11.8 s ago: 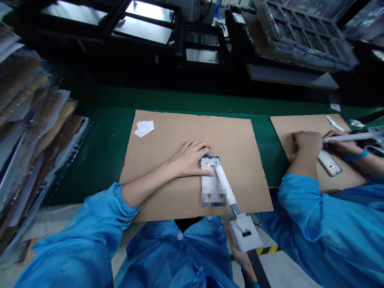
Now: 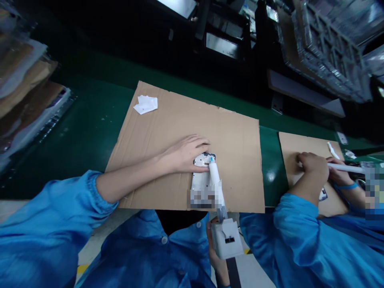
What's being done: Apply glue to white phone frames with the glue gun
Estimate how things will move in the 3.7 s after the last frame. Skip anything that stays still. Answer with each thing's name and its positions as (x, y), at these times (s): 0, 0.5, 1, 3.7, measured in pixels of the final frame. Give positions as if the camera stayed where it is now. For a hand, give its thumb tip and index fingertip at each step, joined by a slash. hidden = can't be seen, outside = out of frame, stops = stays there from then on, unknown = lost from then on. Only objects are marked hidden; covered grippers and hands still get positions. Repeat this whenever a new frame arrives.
white and grey glue gun: (224, 221) (221, 214) (219, 212) (209, 213)
right hand: (302, 161)/(300, 162) (299, 159)/(299, 160) (299, 159)/(297, 160) (293, 159)/(289, 159)

